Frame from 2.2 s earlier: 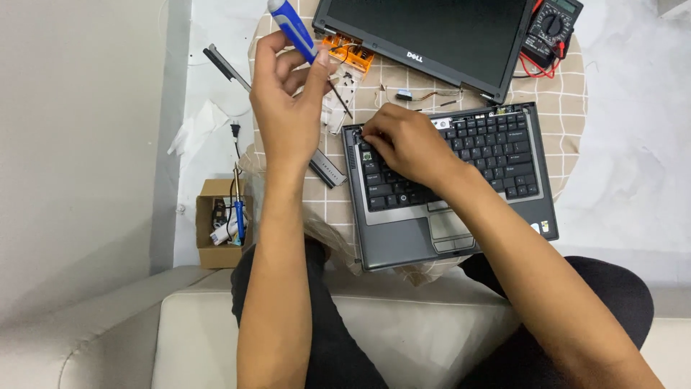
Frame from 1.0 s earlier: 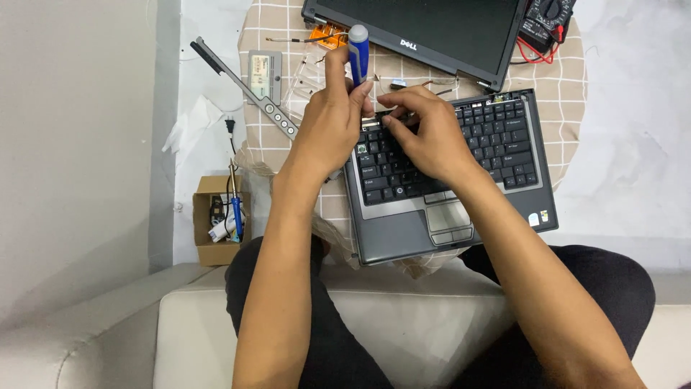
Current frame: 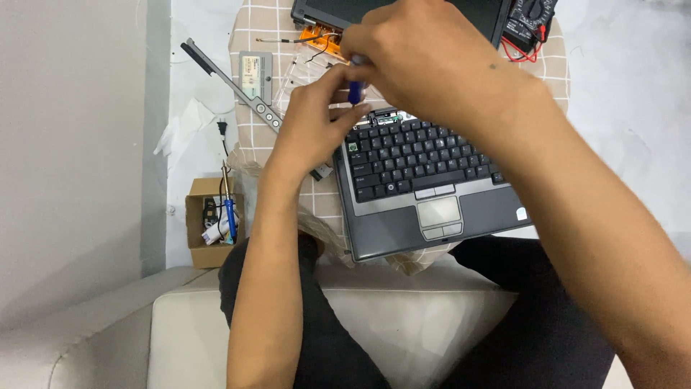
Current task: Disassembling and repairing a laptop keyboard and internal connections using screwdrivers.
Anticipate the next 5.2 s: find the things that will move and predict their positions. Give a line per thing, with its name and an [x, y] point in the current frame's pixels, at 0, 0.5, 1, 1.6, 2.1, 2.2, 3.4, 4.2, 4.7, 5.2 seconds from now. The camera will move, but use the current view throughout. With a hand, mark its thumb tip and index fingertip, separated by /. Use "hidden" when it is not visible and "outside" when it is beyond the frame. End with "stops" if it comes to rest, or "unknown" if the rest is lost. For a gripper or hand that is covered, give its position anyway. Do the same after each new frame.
blue and grey screwdriver: [355, 89] [364, 83] [365, 92] [350, 82] [317, 68] [291, 60] [371, 80] [295, 41] [296, 42] [305, 53]
left hand: [363, 113]/[363, 79] [358, 120]/[366, 97] [360, 124]/[363, 107] [359, 120]/[351, 114] [353, 92]/[336, 91] [338, 78]/[321, 78] [391, 103]/[399, 102] [318, 53]/[318, 47] [320, 53]/[320, 50] [324, 60]/[322, 63]
right hand: [363, 68]/[363, 58] [369, 86]/[373, 64] [381, 89]/[367, 79] [362, 103]/[355, 59] [368, 135]/[367, 127] [360, 135]/[363, 131] [423, 120]/[416, 111] [413, 105]/[408, 98] stops

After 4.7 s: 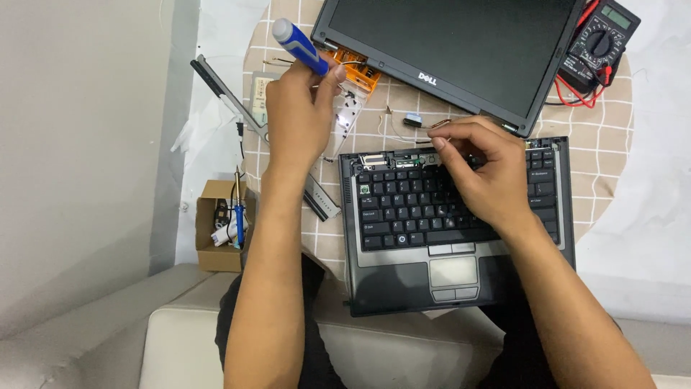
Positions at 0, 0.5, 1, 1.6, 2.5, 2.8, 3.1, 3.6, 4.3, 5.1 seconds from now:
blue and grey screwdriver: [311, 58] [322, 69] [318, 68] [319, 60] [307, 49] [274, 51] [300, 66] [325, 77] [300, 65] [295, 78]
left hand: [338, 73]/[338, 67] [343, 79]/[341, 81] [344, 79]/[341, 79] [361, 73]/[363, 72] [351, 53]/[355, 48] [321, 53]/[320, 53] [337, 76]/[333, 72] [347, 86]/[343, 85] [335, 79]/[330, 77] [327, 75]/[328, 64]
right hand: [437, 145]/[432, 136] [435, 145]/[430, 137] [435, 147]/[428, 138] [425, 140]/[427, 128] [422, 140]/[417, 133] [379, 137]/[378, 133] [405, 143]/[398, 132] [436, 161]/[429, 154] [429, 158]/[425, 150] [425, 159]/[421, 151]

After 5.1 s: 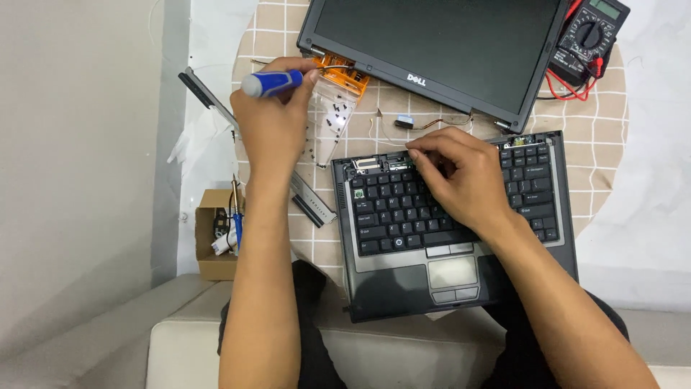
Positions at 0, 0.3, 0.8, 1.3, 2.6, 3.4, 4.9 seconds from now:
blue and grey screwdriver: [283, 81] [278, 72] [270, 73] [279, 75] [363, 72] [365, 73] [491, 61]
left hand: [315, 76]/[315, 66] [313, 71]/[312, 67] [305, 77]/[303, 68] [307, 72]/[307, 65] [395, 86]/[396, 80] [401, 91]/[401, 84] [504, 113]/[498, 93]
right hand: [417, 156]/[412, 148] [417, 157]/[412, 149] [416, 157]/[413, 150] [416, 158]/[412, 150] [440, 128]/[444, 120] [438, 129]/[445, 117] [479, 141]/[488, 134]

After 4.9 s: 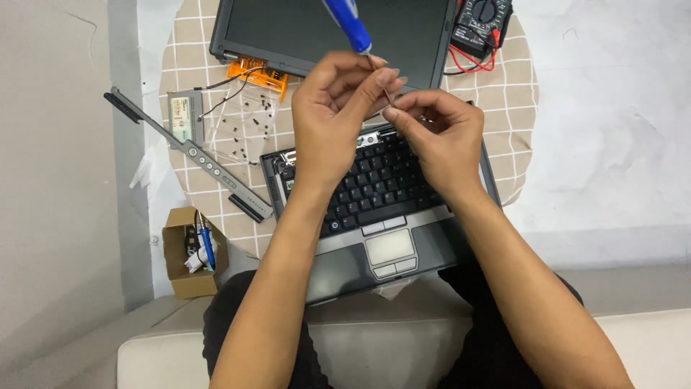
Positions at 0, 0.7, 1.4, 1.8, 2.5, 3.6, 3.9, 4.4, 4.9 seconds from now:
blue and grey screwdriver: [357, 38] [359, 54] [432, 75] [438, 78] [441, 82] [433, 111] [437, 108] [464, 100] [444, 103]
left hand: [383, 83]/[376, 66] [402, 91]/[388, 87] [419, 118]/[427, 103] [422, 115]/[428, 106] [424, 117]/[427, 108] [430, 127]/[442, 91] [433, 121]/[440, 115] [440, 124]/[450, 104] [451, 119]/[439, 75]
right hand: [391, 116]/[396, 108] [409, 128]/[424, 87] [432, 90]/[446, 34] [431, 86]/[441, 43] [438, 93]/[454, 37] [435, 83]/[488, 83] [467, 107]/[466, 82] [456, 108]/[477, 80] [452, 105]/[449, 84]

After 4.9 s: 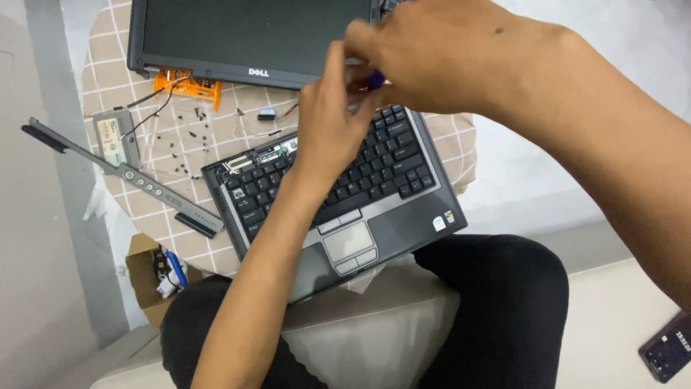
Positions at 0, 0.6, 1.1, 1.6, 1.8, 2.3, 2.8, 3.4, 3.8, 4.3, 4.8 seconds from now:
blue and grey screwdriver: [376, 79] [375, 80] [373, 73] [379, 68] [368, 62] [302, 55] [279, 74] [282, 75] [291, 87] [321, 108] [322, 105]
left hand: [387, 94]/[362, 52] [380, 96]/[361, 38] [381, 101]/[356, 38] [382, 106]/[368, 54] [370, 88]/[363, 54] [323, 78]/[303, 48] [299, 92]/[279, 67] [301, 95]/[284, 70] [306, 96]/[294, 81] [326, 116]/[322, 112] [328, 114]/[321, 109]
right hand: [385, 80]/[378, 59] [384, 74]/[382, 52] [373, 71]/[379, 50] [357, 76]/[392, 43] [372, 48]/[395, 24] [399, 112]/[374, 109] [398, 118]/[378, 107] [399, 121]/[373, 116] [398, 122]/[385, 110] [376, 134]/[385, 107] [360, 152]/[385, 108]

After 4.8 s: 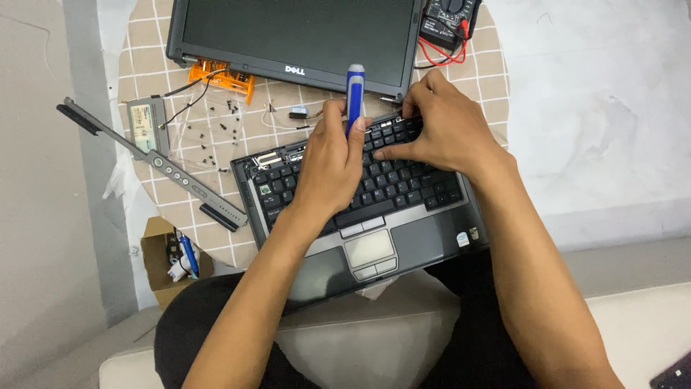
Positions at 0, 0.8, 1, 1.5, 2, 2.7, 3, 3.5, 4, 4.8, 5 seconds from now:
blue and grey screwdriver: [354, 110] [363, 112] [354, 98] [345, 93] [226, 78] [166, 105] [219, 90] [209, 85] [195, 155] [102, 136] [89, 112]
orange screwdriver bit case with clear lid: [215, 108] [215, 108] [215, 108] [215, 108] [215, 108] [215, 108] [233, 112] [223, 117] [208, 170] [194, 170] [194, 170]
left hand: [359, 120]/[352, 114] [367, 123]/[360, 114] [362, 111]/[355, 101] [355, 102]/[349, 94] [242, 95]/[236, 85] [227, 130]/[164, 112] [259, 120]/[199, 94] [250, 116]/[189, 92] [243, 177]/[181, 164] [115, 126]/[121, 146] [96, 101]/[117, 121]
right hand: [381, 160]/[411, 119] [406, 149]/[408, 131] [411, 143]/[409, 132] [401, 124]/[404, 121] [402, 114]/[406, 114] [268, 99]/[252, 52] [288, 72]/[253, 26] [280, 66]/[244, 21] [291, 73]/[248, 32] [262, 102]/[239, 73] [226, 128]/[230, 102]

